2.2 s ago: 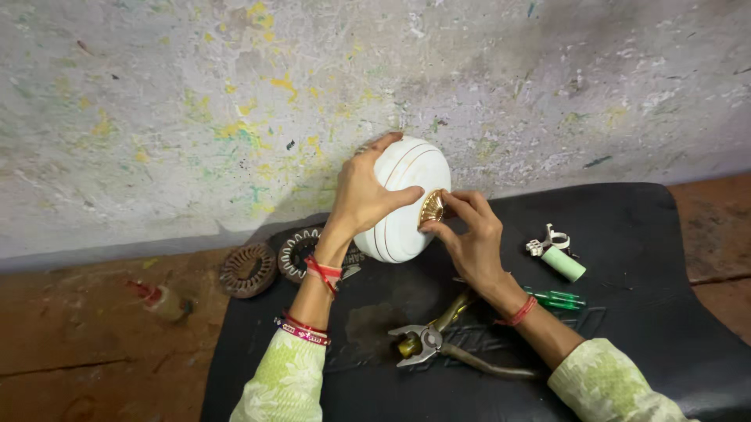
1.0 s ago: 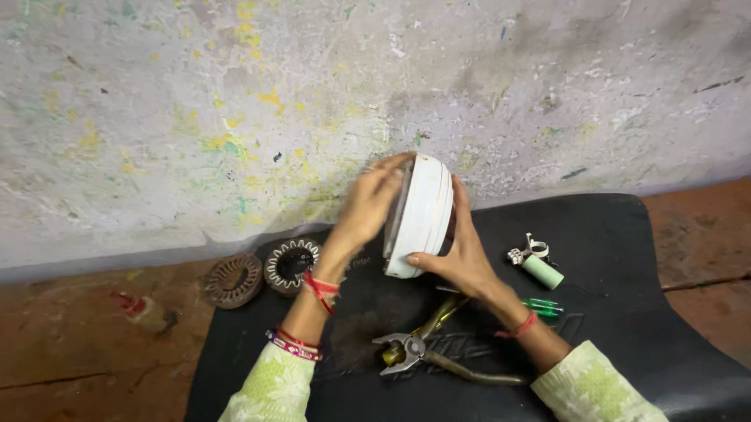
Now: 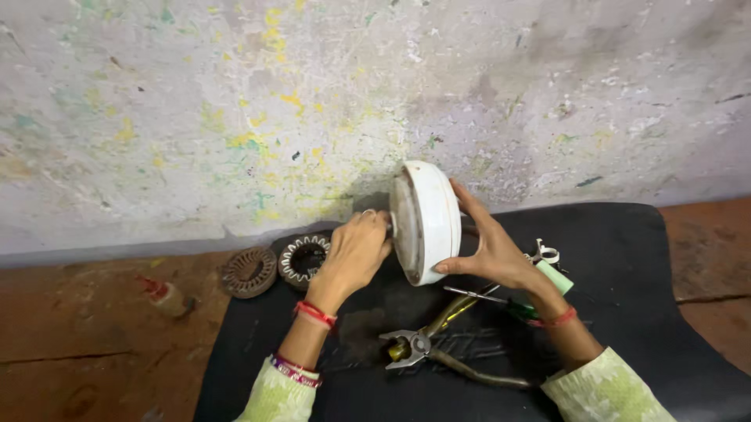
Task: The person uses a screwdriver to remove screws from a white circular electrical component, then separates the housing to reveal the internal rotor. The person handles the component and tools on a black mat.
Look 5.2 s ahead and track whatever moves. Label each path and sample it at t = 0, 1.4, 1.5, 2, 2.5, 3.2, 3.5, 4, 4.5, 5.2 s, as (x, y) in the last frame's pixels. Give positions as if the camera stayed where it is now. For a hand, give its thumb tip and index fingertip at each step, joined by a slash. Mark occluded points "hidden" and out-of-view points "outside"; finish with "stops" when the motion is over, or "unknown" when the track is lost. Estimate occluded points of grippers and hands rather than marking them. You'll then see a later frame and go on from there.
green-handled screwdriver: (516, 306) (548, 238) (526, 244) (473, 255) (465, 276) (477, 277) (476, 288) (525, 225) (500, 283) (497, 290)
left hand: (388, 245)/(382, 226) (416, 277)/(379, 221) (415, 274)/(376, 220) (418, 272)/(375, 222) (416, 271)/(376, 222) (413, 271)/(373, 224) (411, 267)/(372, 221) (408, 272)/(372, 222) (405, 270)/(369, 216) (402, 262)/(370, 220)
right hand: (436, 272)/(451, 182) (540, 235)/(544, 227) (507, 235)/(520, 228) (469, 243)/(474, 241) (462, 262)/(464, 260) (466, 278)/(470, 250) (458, 276)/(472, 278) (511, 218)/(514, 212) (487, 279)/(495, 271) (483, 238)/(496, 233)

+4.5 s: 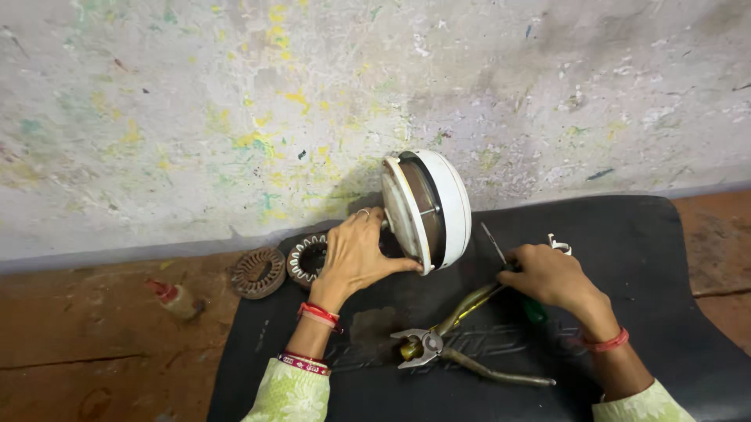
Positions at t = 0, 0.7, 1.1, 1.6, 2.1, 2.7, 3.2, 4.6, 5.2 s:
white bowl-shaped motor cover with gold cap: (447, 207) (449, 209) (448, 210) (450, 209) (451, 208) (450, 210) (446, 210) (464, 206) (511, 199)
round fan motor with copper windings: (412, 215) (413, 216) (414, 217) (414, 217) (411, 218) (403, 221) (396, 222) (380, 228) (388, 228)
left hand: (419, 269)/(382, 215) (415, 261)/(383, 218) (416, 261)/(384, 219) (415, 259)/(383, 223) (408, 257)/(379, 221) (396, 247)/(373, 218) (381, 237)/(373, 220) (345, 204)/(352, 198) (350, 207)/(356, 192)
right hand: (502, 278)/(510, 270) (498, 237)/(511, 231) (440, 258)/(475, 192) (444, 253)/(470, 198) (449, 252)/(474, 200) (451, 251)/(476, 203) (455, 250)/(479, 203) (490, 243)/(494, 211) (564, 211)/(543, 203)

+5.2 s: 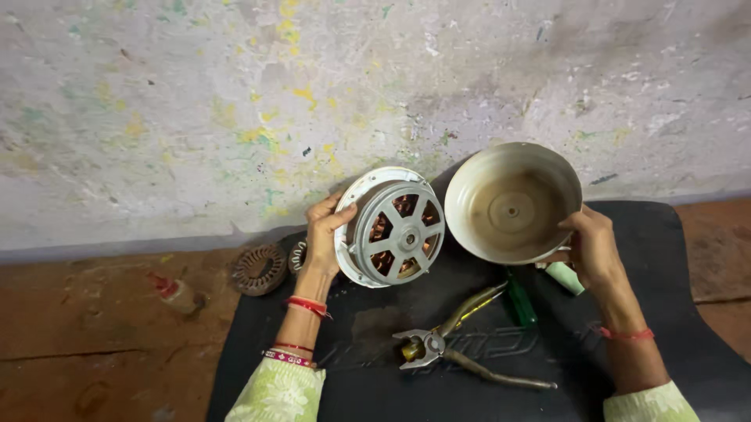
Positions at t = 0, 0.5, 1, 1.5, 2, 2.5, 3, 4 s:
white bowl-shaped motor cover with gold cap: (513, 204) (529, 209) (541, 209) (542, 201) (522, 204) (473, 235) (428, 199) (404, 203)
round fan motor with copper windings: (391, 229) (391, 222) (388, 223) (414, 240) (419, 232) (420, 239) stops
left hand: (353, 207)/(360, 192) (353, 188)/(363, 191) (344, 189)/(354, 190) (376, 201)/(385, 201) (370, 201)/(378, 201) (449, 312)/(431, 239) (405, 244)/(372, 217) (331, 193)/(354, 183)
right hand: (566, 218)/(545, 209) (593, 208)/(574, 205) (606, 203)/(589, 211) (614, 201)/(594, 211) (596, 211)/(573, 201) (544, 230)/(522, 223) (589, 218)/(521, 199) (490, 244)/(484, 216)

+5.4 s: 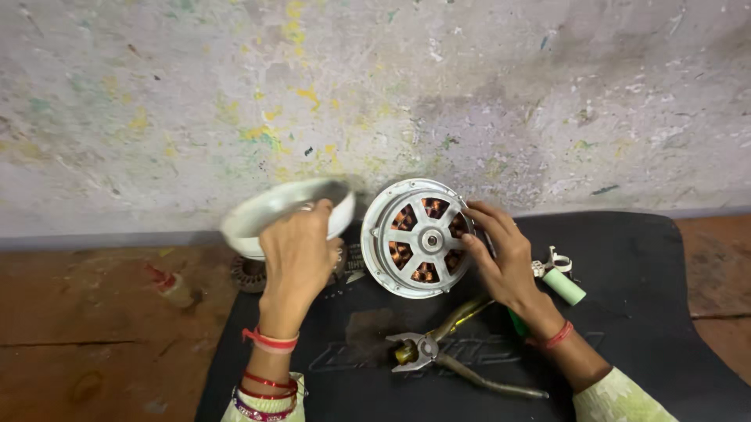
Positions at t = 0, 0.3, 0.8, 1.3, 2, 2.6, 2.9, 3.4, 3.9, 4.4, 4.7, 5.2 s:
white bowl-shaped motor cover with gold cap: (287, 217) (258, 223) (266, 234) (259, 242) (187, 373) (103, 339) stops
small bottle with red nozzle: (173, 286) (173, 286) (173, 286) (173, 286) (173, 286) (189, 262) (212, 247) (221, 234) (174, 235) (180, 255) (185, 270) (185, 270)
left hand: (336, 240)/(326, 213) (304, 231)/(302, 222) (322, 247)/(304, 241) (311, 241)/(307, 230) (238, 368)/(232, 333) (174, 356)/(164, 338) (203, 349)/(167, 333) (226, 226)/(211, 225) (179, 224)/(149, 221) (176, 261)/(146, 229) (197, 260)/(140, 220) (350, 211)/(346, 214)
right hand: (468, 235)/(469, 209) (471, 232)/(468, 213) (475, 230)/(472, 213) (477, 230)/(473, 212) (486, 228)/(482, 210) (474, 231)/(478, 209) (474, 234)/(475, 215) (473, 236)/(470, 218) (472, 234)/(470, 216) (472, 232)/(469, 216) stops

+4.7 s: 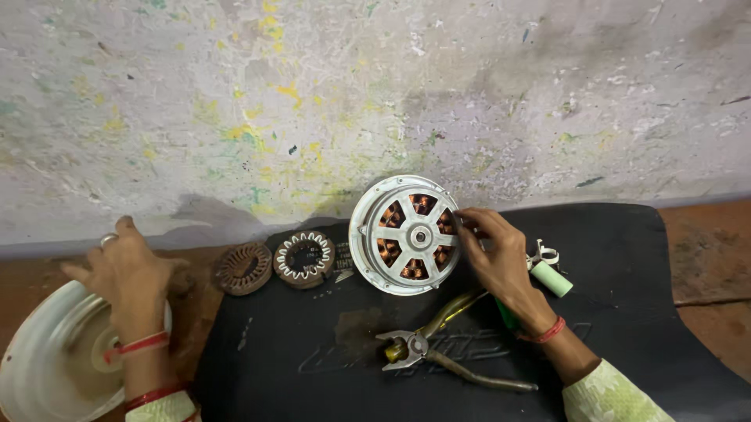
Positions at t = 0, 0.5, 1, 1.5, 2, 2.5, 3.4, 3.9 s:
left hand: (184, 263)/(124, 223) (340, 210)/(336, 212) (361, 235)/(359, 223) (359, 233)/(355, 223) (369, 229)/(357, 212) (366, 240)/(364, 216) (369, 236)/(367, 208) (360, 216)/(383, 217)
right hand: (462, 229)/(459, 211) (466, 225)/(464, 214) (443, 246)/(447, 228) (442, 245)/(447, 228) (409, 288)/(445, 195) (407, 285)/(429, 199) (428, 253)/(456, 194) (454, 227)/(461, 195)

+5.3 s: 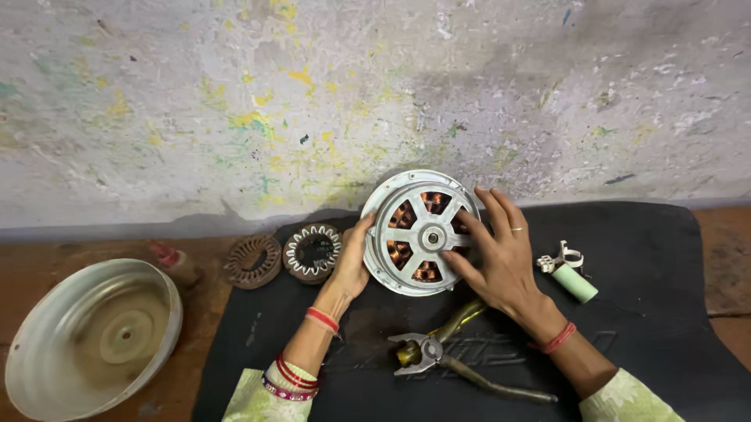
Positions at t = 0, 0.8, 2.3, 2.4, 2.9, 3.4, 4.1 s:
right hand: (448, 254)/(462, 215) (463, 255)/(477, 225) (459, 259)/(472, 236) (463, 258)/(473, 233) (460, 251)/(475, 223) (461, 254)/(472, 228) (460, 252)/(475, 230)

